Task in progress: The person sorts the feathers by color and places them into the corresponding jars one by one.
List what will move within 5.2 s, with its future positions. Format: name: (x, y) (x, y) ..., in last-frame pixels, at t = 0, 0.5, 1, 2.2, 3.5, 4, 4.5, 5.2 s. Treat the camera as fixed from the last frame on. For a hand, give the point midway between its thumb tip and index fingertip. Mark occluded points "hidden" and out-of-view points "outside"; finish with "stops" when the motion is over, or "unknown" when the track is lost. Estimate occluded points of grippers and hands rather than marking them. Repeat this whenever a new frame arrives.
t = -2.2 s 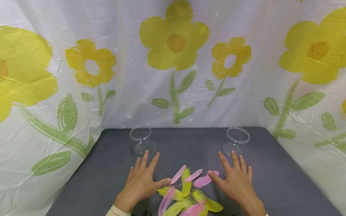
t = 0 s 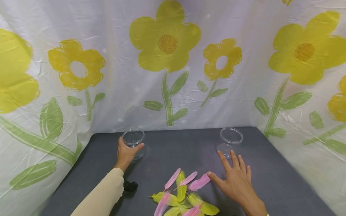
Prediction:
clear plastic jar: (135, 143) (135, 142) (135, 147) (129, 175) (127, 181) stops
left hand: (129, 139) (131, 137) (130, 140) (124, 168) (123, 174) stops
right hand: (210, 161) (211, 162) (210, 162) (215, 159) (220, 154) (213, 164) (210, 168) (206, 176)

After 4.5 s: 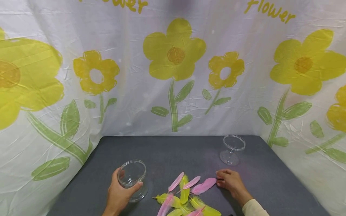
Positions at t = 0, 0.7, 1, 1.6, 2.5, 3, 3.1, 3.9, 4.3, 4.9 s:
wide pink feather: (204, 186) (203, 188) (203, 187) (206, 183) (212, 159) (197, 151) (193, 150) (157, 149) (144, 160) (136, 171)
right hand: (213, 172) (209, 179) (209, 179) (213, 174) (220, 151) (206, 142) (202, 140) (166, 138) (151, 147) (141, 158)

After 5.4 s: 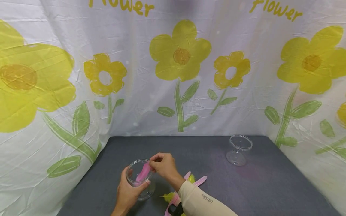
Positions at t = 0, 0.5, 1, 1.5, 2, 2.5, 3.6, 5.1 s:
wide pink feather: (144, 172) (148, 180) stops
slim pink feather: (200, 181) (200, 181) (200, 181) (200, 181) (200, 181) (200, 181) (200, 181) (204, 175)
right hand: (146, 162) (144, 164) (150, 158) (174, 146) (198, 142) (206, 149) (204, 168) (206, 167)

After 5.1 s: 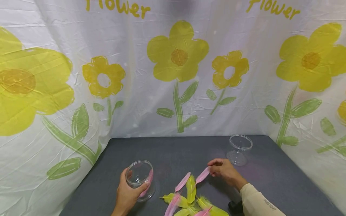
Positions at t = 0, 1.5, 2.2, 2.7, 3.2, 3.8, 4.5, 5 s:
slim pink feather: (203, 175) (185, 148) (163, 146) (152, 155) (147, 167) (149, 174) stops
right hand: (205, 168) (188, 138) (166, 137) (155, 145) (148, 156) (146, 161) (152, 155) (170, 143)

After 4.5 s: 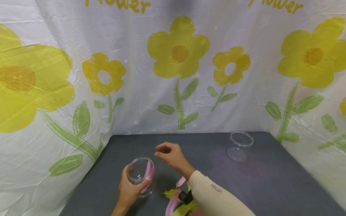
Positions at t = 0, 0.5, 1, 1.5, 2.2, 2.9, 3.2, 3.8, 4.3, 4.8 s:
slim pink feather: (181, 181) (181, 181) (181, 181) (181, 181) (181, 181) (181, 181) (181, 181) (185, 179) (187, 174) (190, 165)
right hand: (153, 152) (171, 140) (190, 135) (201, 138) (194, 148) (188, 159) (188, 161) (186, 168) (188, 164) (190, 154)

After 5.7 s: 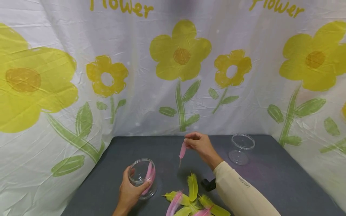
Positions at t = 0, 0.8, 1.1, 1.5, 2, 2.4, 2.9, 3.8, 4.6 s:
slim pink feather: (183, 150) (158, 148) (151, 157) (147, 151) (143, 156) (144, 166) stops
right hand: (181, 138) (157, 135) (147, 142) (143, 136) (141, 141) (142, 153) (145, 159) (149, 155) (182, 143)

